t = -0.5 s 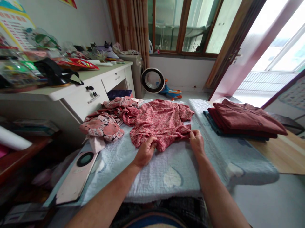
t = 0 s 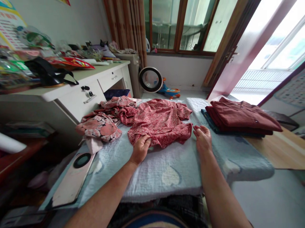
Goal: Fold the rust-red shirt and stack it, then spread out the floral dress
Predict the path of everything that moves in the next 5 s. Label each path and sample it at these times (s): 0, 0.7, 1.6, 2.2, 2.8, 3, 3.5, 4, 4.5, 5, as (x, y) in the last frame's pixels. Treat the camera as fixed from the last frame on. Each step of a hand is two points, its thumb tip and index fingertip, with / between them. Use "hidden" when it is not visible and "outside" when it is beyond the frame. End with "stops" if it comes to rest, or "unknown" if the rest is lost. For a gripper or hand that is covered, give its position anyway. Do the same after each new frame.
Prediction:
red floral dress: (158, 124) (159, 125) (162, 130) (163, 131) (162, 132) (162, 131) (162, 131) (163, 132) (163, 131) (162, 129)
left hand: (150, 138)/(152, 141) (153, 142)/(155, 143) (166, 173)/(164, 160) (163, 157)/(162, 160) (167, 168)/(164, 170) (163, 165)/(159, 168) (162, 178)/(161, 172) (155, 176)/(159, 175) (142, 141)/(144, 139) (140, 137)/(142, 134)
right hand: (197, 128)/(200, 127) (192, 132)/(192, 133) (203, 152)/(201, 145) (205, 151)/(205, 145) (201, 157)/(198, 158) (201, 159)/(198, 161) (207, 156)/(204, 155) (212, 164)/(212, 166) (176, 143)/(175, 145) (152, 136)/(150, 135)

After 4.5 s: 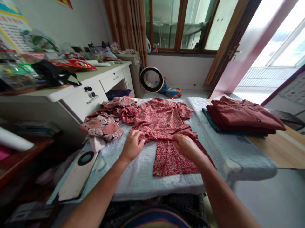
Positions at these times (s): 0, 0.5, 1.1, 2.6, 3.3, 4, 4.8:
red floral dress: (163, 130) (163, 128) (163, 127) (160, 135) (159, 135) (162, 133) (158, 135)
left hand: (143, 140)/(145, 138) (141, 136)/(143, 133) (139, 142)/(142, 132) (129, 152)/(130, 150) (139, 167)/(145, 160) (143, 126)/(142, 118) (144, 155)/(146, 155)
right hand: (176, 142)/(175, 144) (153, 135)/(151, 134) (159, 133)/(156, 134) (164, 159)/(162, 158) (167, 163)/(162, 160) (162, 163)/(161, 165) (155, 173)/(155, 168)

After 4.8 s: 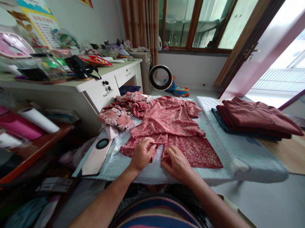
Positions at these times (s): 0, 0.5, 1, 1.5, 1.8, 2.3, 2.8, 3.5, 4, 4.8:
left hand: (155, 145)/(156, 145) (164, 160)/(166, 161) (175, 169)/(176, 168) (168, 165)/(170, 162) (168, 169)/(171, 169) (171, 167)/(172, 167) (170, 170)/(173, 168) (131, 148)/(128, 139) (130, 150)/(128, 140) (117, 154)/(122, 153)
right hand: (163, 162)/(163, 158) (178, 152)/(177, 152) (173, 157)/(174, 160) (173, 165)/(169, 165) (198, 150)/(196, 147) (214, 152)/(211, 147) (217, 154)/(213, 155) (166, 153)/(164, 149) stops

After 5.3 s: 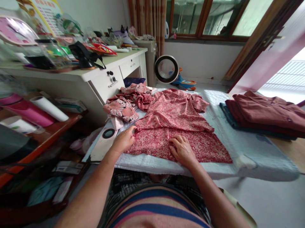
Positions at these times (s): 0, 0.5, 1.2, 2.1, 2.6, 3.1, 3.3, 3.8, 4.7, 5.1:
left hand: (132, 137)/(137, 129) (134, 138)/(139, 136) (134, 137)/(138, 130) (170, 160)/(168, 161) (150, 156)/(153, 156) (139, 143)/(140, 145) (143, 130)/(146, 129) (146, 121)/(148, 117) (139, 125)/(143, 125) (133, 138)/(139, 139)
right hand: (170, 146)/(168, 142) (170, 148)/(168, 140) (169, 148)/(166, 138) (176, 155)/(174, 157) (175, 158)/(172, 162) (180, 153)/(177, 155) (186, 153)/(183, 154) (196, 119)/(192, 115) (210, 141)/(204, 138) (215, 152)/(208, 147)

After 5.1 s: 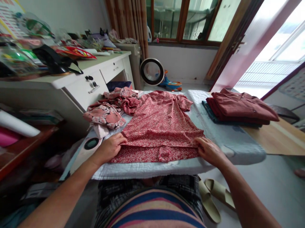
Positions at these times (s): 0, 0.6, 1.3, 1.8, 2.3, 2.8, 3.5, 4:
left hand: (120, 145)/(127, 144) (117, 152)/(121, 153) (121, 141)/(121, 139) (121, 136)/(122, 135) (121, 132)/(122, 133) (117, 139)/(115, 142) (112, 145)/(114, 139) (152, 157)/(153, 154)
right hand: (200, 147)/(194, 143) (207, 153)/(205, 153) (215, 146)/(212, 145) (204, 142)/(203, 144) (183, 140)/(183, 136) (184, 140)/(183, 136) (184, 140)/(183, 136) (177, 150)/(177, 150)

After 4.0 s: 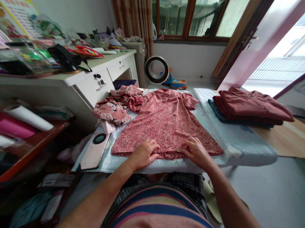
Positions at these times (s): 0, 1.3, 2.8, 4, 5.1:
left hand: (157, 154)/(158, 151) (161, 159)/(163, 159) (176, 150)/(174, 136) (171, 116)/(170, 114) (172, 117)/(170, 111)
right hand: (183, 148)/(182, 148) (183, 155)/(182, 159) (184, 134)/(182, 127) (192, 111)/(192, 114) (192, 111)/(192, 111)

